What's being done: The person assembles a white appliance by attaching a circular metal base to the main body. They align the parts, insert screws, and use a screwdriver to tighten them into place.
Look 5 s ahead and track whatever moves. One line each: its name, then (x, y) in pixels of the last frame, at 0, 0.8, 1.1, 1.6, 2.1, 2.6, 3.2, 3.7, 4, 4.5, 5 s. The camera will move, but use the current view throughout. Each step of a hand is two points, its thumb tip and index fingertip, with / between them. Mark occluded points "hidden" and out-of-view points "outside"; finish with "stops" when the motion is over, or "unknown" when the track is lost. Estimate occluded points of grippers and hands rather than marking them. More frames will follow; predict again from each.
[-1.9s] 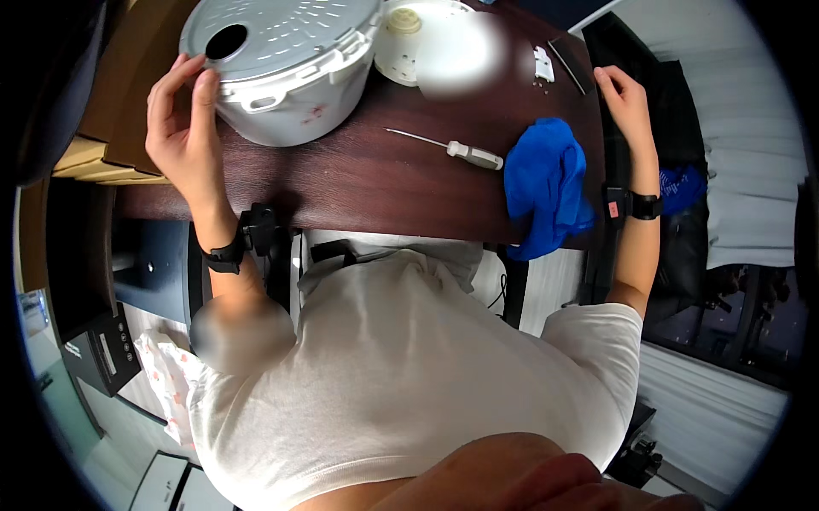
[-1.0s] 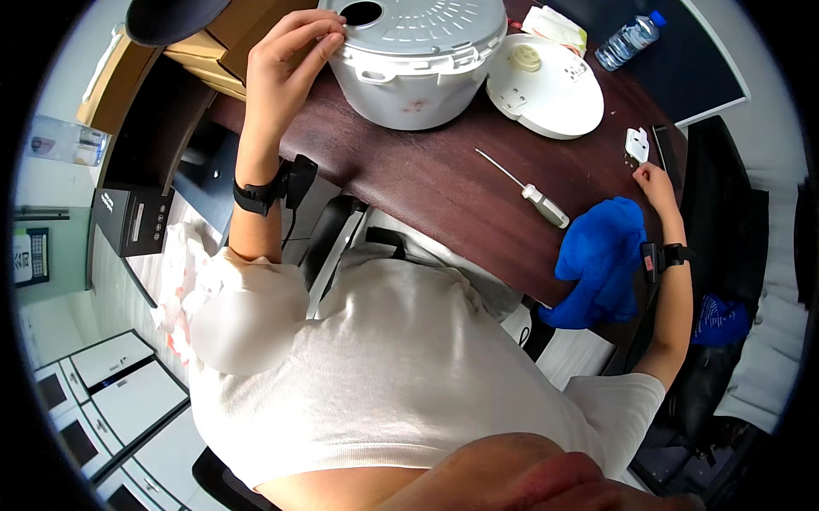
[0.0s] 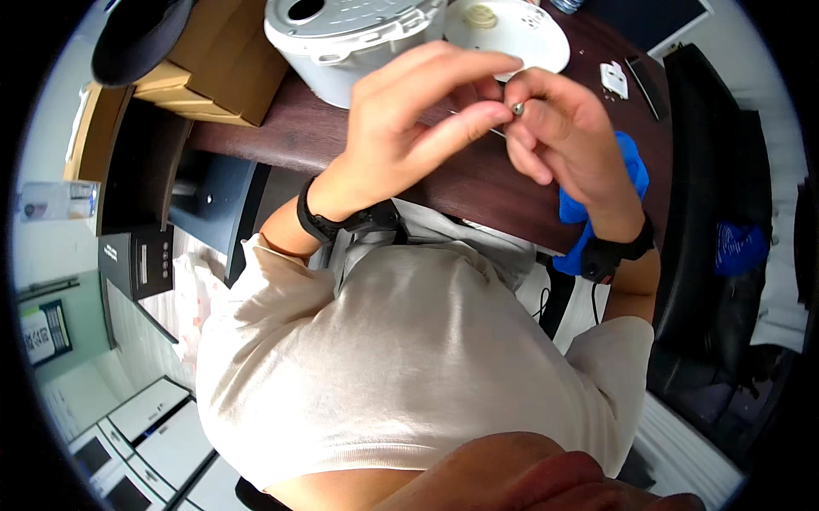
white rice cooker with round metal plate: (352, 38) (352, 38) (352, 38) (352, 38) (358, 20) (354, 25) (351, 25) (351, 27) (347, 26) (341, 27) (350, 26)
small silver screw: (517, 109) (418, 76) hidden hidden hidden hidden hidden hidden hidden outside outside
left hand: (493, 112)/(503, 63) (405, 94)/(397, 77) (390, 85)/(377, 68) (283, 21)/(256, 12) (299, 10)/outside (301, 11)/outside (303, 9)/outside (303, 8)/outside (301, 8)/outside (297, 8)/outside (305, 7)/outside
right hand: (524, 104)/(493, 105) (418, 81)/(421, 87) (398, 65)/(396, 78) outside outside outside outside outside outside outside outside

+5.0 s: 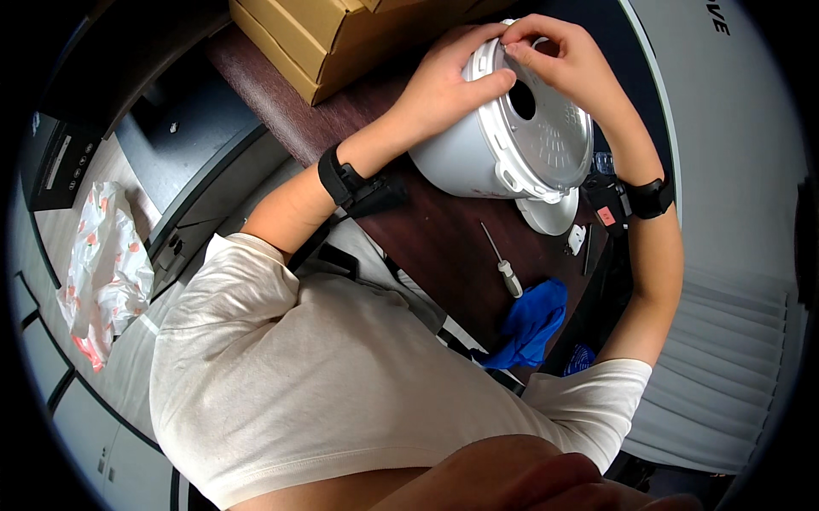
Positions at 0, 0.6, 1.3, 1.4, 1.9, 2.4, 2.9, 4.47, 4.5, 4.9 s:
right hand: (510, 49)/(503, 42) (507, 44)/(519, 65) (512, 50)/(505, 37) (508, 47)/(505, 37) (513, 47)/(512, 39) (511, 44)/(510, 37) (516, 44)/(513, 35) (504, 39)/(511, 54) (504, 39)/(511, 59) (516, 47)/(507, 34)

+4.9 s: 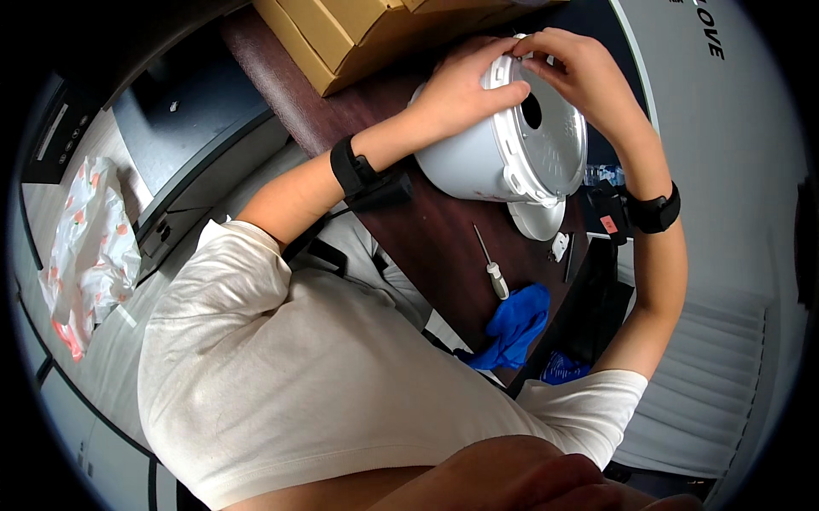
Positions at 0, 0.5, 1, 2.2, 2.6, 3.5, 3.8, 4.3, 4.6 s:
white rice cooker with round metal plate: (504, 128) (502, 128) (507, 130) (461, 83) (470, 120) (534, 192) (533, 218) (521, 219) (521, 225)
small silver screw: (520, 59) hidden hidden hidden hidden (484, 173) (480, 211) (481, 237) (486, 252)
small silver screw: hidden hidden hidden hidden hidden hidden hidden (570, 187) (574, 206)
left hand: (526, 92)/(519, 46) (523, 92)/(518, 44) (521, 82)/(522, 44) (439, 7)/(442, 15) (425, 60)/(424, 39) (502, 198)/(494, 109) (498, 232)/(497, 141) (483, 241)/(506, 173) (483, 252)/(514, 192)
right hand: (529, 61)/(522, 48) (527, 60)/(524, 51) (524, 54)/(523, 65) (551, 269)/(556, 265) (544, 251)/(548, 256) (591, 255)/(585, 254) (600, 248)/(602, 237) (571, 200)/(569, 185) (576, 214)/(569, 199)

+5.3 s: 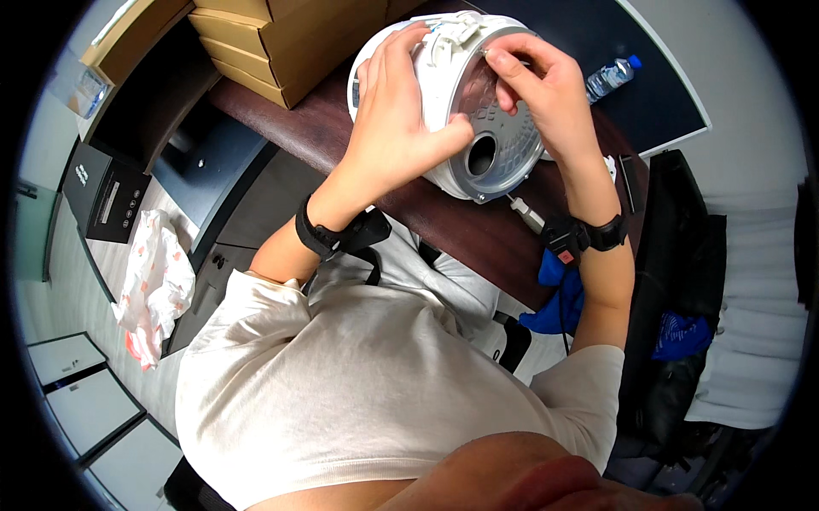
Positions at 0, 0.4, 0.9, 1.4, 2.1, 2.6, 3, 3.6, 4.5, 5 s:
white rice cooker with round metal plate: (450, 102) (456, 115) (462, 115) (464, 116) (470, 117) (472, 120) stops
small silver screw: (486, 51) (502, 77) (509, 89) (513, 92) (518, 103) (522, 105) hidden hidden (535, 119) (537, 125)
left hand: (456, 120)/(422, 34) (459, 143)/(465, 41) (459, 150)/(472, 47) (465, 154)/(478, 50) (464, 158)/(481, 59) (466, 160)/(486, 63) (471, 163)/(494, 70) unknown
right hand: (489, 53)/(478, 55) (506, 78)/(500, 75) (511, 94)/(507, 83) (518, 95)/(513, 86) (521, 108)/(520, 94) (513, 111)/(528, 102) (527, 109)/(538, 112) (529, 101)/(539, 119) (531, 125)/(542, 113) (537, 133)/(540, 117)

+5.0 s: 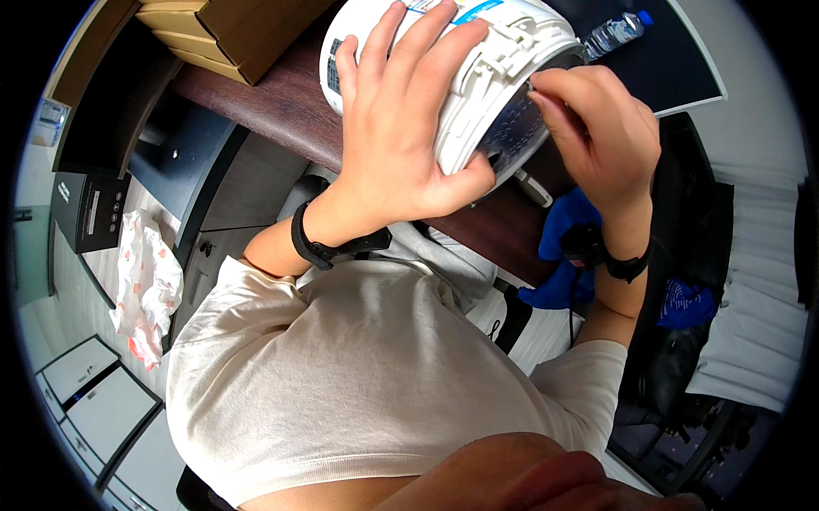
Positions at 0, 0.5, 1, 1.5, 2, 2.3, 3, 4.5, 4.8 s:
white rice cooker with round metal plate: (452, 85) (453, 86) (454, 88) (455, 89) (456, 90) (457, 88) (462, 89) (471, 93) (471, 95)
small silver screw: (531, 86) (531, 83) (530, 82) (532, 86) (533, 89) hidden hidden (550, 94) (555, 107)
right hand: (531, 96)/(535, 76) (532, 96)/(536, 74) (521, 92)/(538, 84) (525, 77)/(532, 92) (530, 97)/(542, 87) (515, 85)/(538, 77) (527, 90)/(543, 81) (555, 97)/(556, 131) (551, 116)/(571, 110)

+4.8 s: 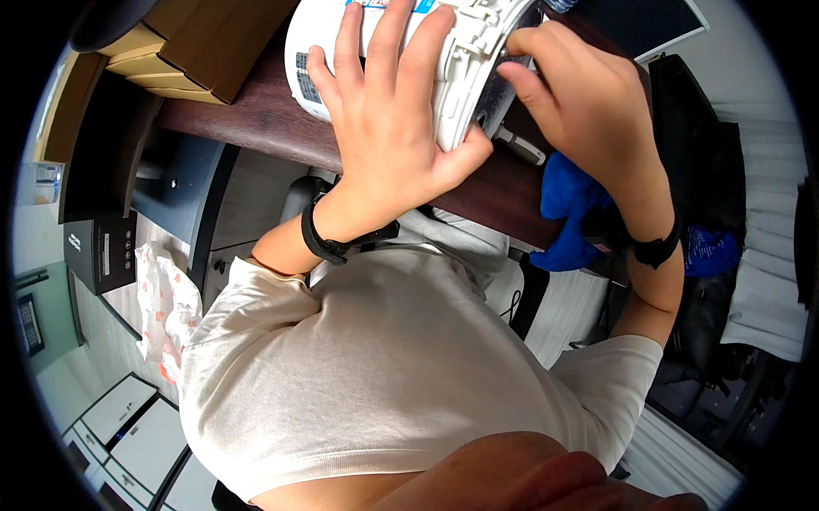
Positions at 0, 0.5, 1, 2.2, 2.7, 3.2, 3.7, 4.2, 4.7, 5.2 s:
white rice cooker with round metal plate: (415, 61) (412, 60) (400, 49) (371, 27) (386, 32) (395, 30) (360, 23) stops
small silver screw: (504, 52) hidden hidden outside (348, 1) outside outside (359, 2) (362, 5) (341, 11)
left hand: (462, 119)/(452, 10) (461, 118)/(446, 11) (445, 108)/(414, 6) (368, 77)/outside (363, 79)/outside (366, 69)/outside (337, 69)/outside (363, 79)/outside (365, 81)/outside (361, 45)/outside
right hand: (502, 63)/(522, 51) (491, 58)/(505, 52) (467, 34)/(477, 51) (593, 89)/(600, 93) (589, 95)/(595, 99) (590, 93)/(597, 99) (599, 66)/(599, 67) outside outside outside

